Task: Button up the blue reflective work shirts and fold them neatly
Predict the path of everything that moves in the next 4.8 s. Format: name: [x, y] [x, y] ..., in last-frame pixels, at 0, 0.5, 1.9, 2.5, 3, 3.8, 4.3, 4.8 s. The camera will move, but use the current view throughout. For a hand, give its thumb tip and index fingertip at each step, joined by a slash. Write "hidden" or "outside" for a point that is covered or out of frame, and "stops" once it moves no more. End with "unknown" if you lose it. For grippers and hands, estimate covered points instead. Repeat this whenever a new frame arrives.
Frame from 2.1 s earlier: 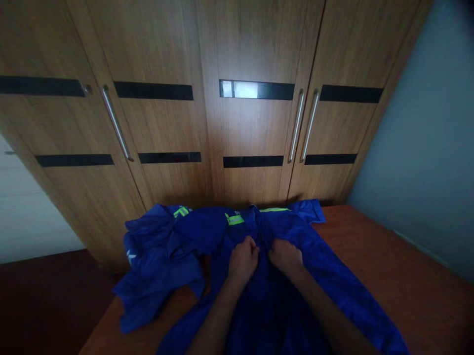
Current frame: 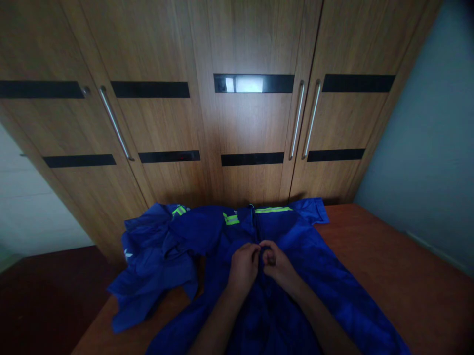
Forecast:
blue work shirt with reflective stripes: [264, 283] [264, 284] [265, 285] [266, 287] [266, 286] [263, 278] [265, 273] [265, 272]
left hand: [255, 253]/[265, 253] [258, 249]/[258, 252] [261, 255]/[259, 251] [259, 255]/[261, 253] [258, 260]/[261, 267] [251, 234]/[253, 237] [255, 231]/[255, 231] [253, 220]/[252, 224]
right hand: [267, 271]/[260, 248] [265, 273]/[254, 246] [264, 248]/[265, 252] [266, 251]/[272, 262] [268, 252]/[265, 249] [255, 231]/[254, 236] [258, 228]/[257, 236] [266, 221]/[261, 221]

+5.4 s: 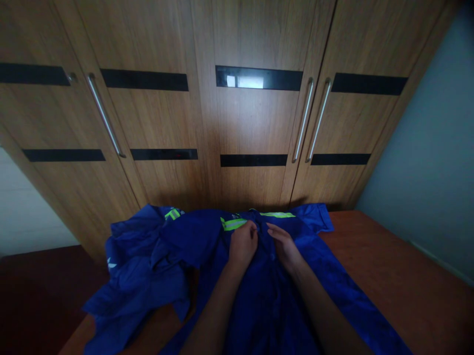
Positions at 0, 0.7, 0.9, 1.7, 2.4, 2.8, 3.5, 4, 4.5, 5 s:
left hand: [256, 232]/[259, 232] [256, 230]/[259, 234] [255, 231]/[257, 236] [260, 238]/[260, 238] [246, 234]/[245, 228] [251, 236]/[249, 234] [253, 226]/[248, 227] [259, 221]/[258, 218] [265, 228]/[263, 222] [259, 225]/[257, 222]
right hand: [268, 231]/[264, 225] [261, 235]/[258, 229] [260, 237]/[256, 232] [265, 230]/[263, 232] [262, 252]/[258, 253] [259, 244]/[267, 258] [271, 228]/[262, 224] [275, 228]/[272, 219] [273, 234]/[269, 220] [270, 234]/[267, 222]

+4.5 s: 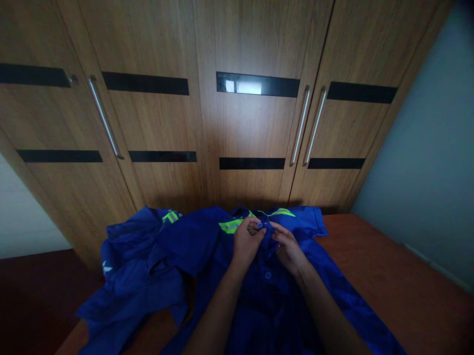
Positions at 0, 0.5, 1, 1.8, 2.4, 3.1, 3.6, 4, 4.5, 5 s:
left hand: [263, 230]/[261, 224] [258, 228]/[255, 225] [257, 232]/[260, 229] [256, 235]/[260, 232] [257, 233]/[254, 231] [260, 239]/[262, 236] [264, 250]/[271, 250] [265, 262]/[275, 266] [266, 260]/[267, 260] [258, 237]/[256, 229]
right hand: [272, 237]/[267, 223] [268, 237]/[265, 224] [265, 239]/[262, 229] [260, 247]/[256, 227] [259, 240]/[256, 225] [265, 234]/[265, 236] [271, 240]/[273, 246] [272, 235]/[271, 228] [279, 235]/[276, 230] [266, 237]/[262, 239]

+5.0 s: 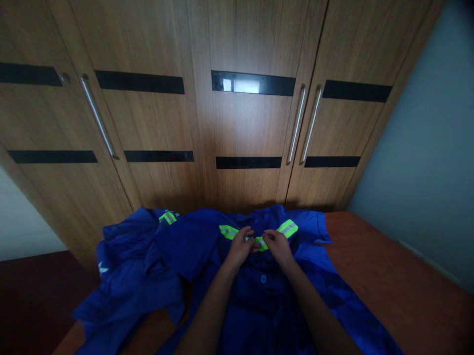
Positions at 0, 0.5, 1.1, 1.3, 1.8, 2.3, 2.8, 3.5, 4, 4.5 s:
left hand: [255, 236]/[253, 227] [251, 232]/[250, 232] [249, 225]/[246, 229] [248, 223]/[246, 226] [253, 227]/[250, 229] [249, 222]/[245, 223] [252, 225]/[245, 224] [257, 230]/[260, 230] [258, 232]/[261, 232] [254, 230]/[256, 230]
right hand: [263, 235]/[260, 238] [255, 251]/[259, 254] [260, 239]/[262, 243] [271, 230]/[269, 234] [262, 240]/[263, 238] [276, 224]/[272, 222] [266, 230]/[268, 223] [263, 233]/[264, 227] [259, 242]/[261, 229] [260, 235]/[257, 230]

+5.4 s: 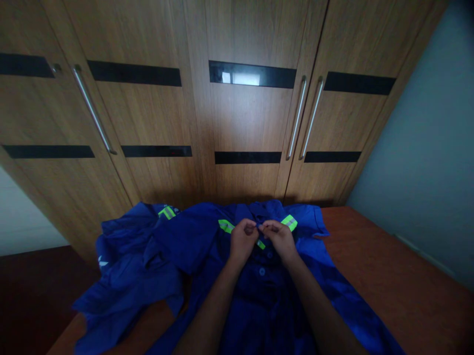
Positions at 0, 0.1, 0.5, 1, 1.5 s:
left hand: [257, 230]/[257, 228] [256, 230]/[257, 228] [257, 226]/[259, 229] [255, 236]/[255, 223] [242, 238]/[246, 237]
right hand: [260, 226]/[261, 229] [260, 225]/[261, 229] [263, 224]/[262, 229] [263, 233]/[259, 233] [283, 231]/[279, 229]

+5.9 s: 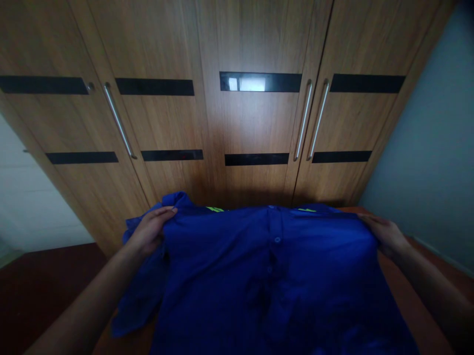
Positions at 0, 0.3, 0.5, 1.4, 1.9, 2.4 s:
blue work shirt with reflective stripes: [273, 276] [281, 282] [279, 282] [278, 289] [265, 292] [267, 293]
left hand: [181, 212]/[178, 212] [195, 237]/[198, 231] [200, 238]/[202, 236] [202, 241]/[200, 231] [189, 234]/[190, 233] [189, 260]/[186, 267]
right hand: [356, 216]/[352, 218] [351, 236]/[351, 241] [308, 227]/[305, 227] [281, 255]/[284, 243] [292, 249]/[285, 243] [344, 260]/[340, 268]

